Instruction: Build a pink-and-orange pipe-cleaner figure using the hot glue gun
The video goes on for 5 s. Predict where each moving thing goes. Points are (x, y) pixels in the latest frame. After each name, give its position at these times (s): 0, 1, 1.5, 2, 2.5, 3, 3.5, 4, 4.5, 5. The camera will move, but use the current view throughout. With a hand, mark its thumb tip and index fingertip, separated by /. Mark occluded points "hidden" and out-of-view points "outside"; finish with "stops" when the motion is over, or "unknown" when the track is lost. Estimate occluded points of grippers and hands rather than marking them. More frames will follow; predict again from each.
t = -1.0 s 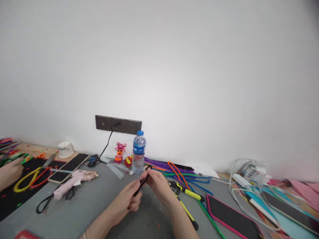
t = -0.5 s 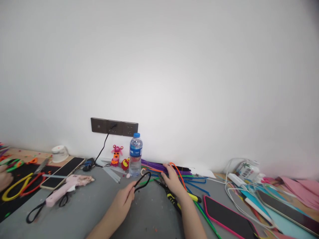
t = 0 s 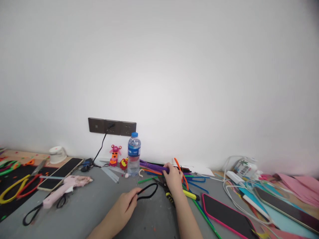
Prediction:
black pipe cleaner: (148, 191) (138, 182) (137, 201) stops
bundle of multicolored pipe cleaners: (159, 169) (166, 163) (167, 168) (156, 186) (157, 185) (158, 183) (161, 181) stops
bent orange pipe cleaner: (181, 172) (186, 165) (170, 182) (161, 193) (161, 193) (160, 217) stops
left hand: (136, 197)/(142, 191) (133, 193)/(140, 179) (138, 197)/(143, 192) (138, 194)/(139, 182) (134, 194)/(139, 183) (135, 187)/(127, 181) (134, 189)/(132, 180) (137, 192)/(138, 190) (136, 191)/(138, 191) (133, 188)/(134, 192)
right hand: (165, 171)/(163, 169) (173, 162)/(175, 169) (175, 166)/(176, 169) (163, 174)/(160, 170) (174, 169)/(175, 173) (154, 179)/(150, 176) (142, 185)/(140, 185) (141, 184)/(139, 183) (141, 186)/(138, 185) (141, 181)/(138, 179)

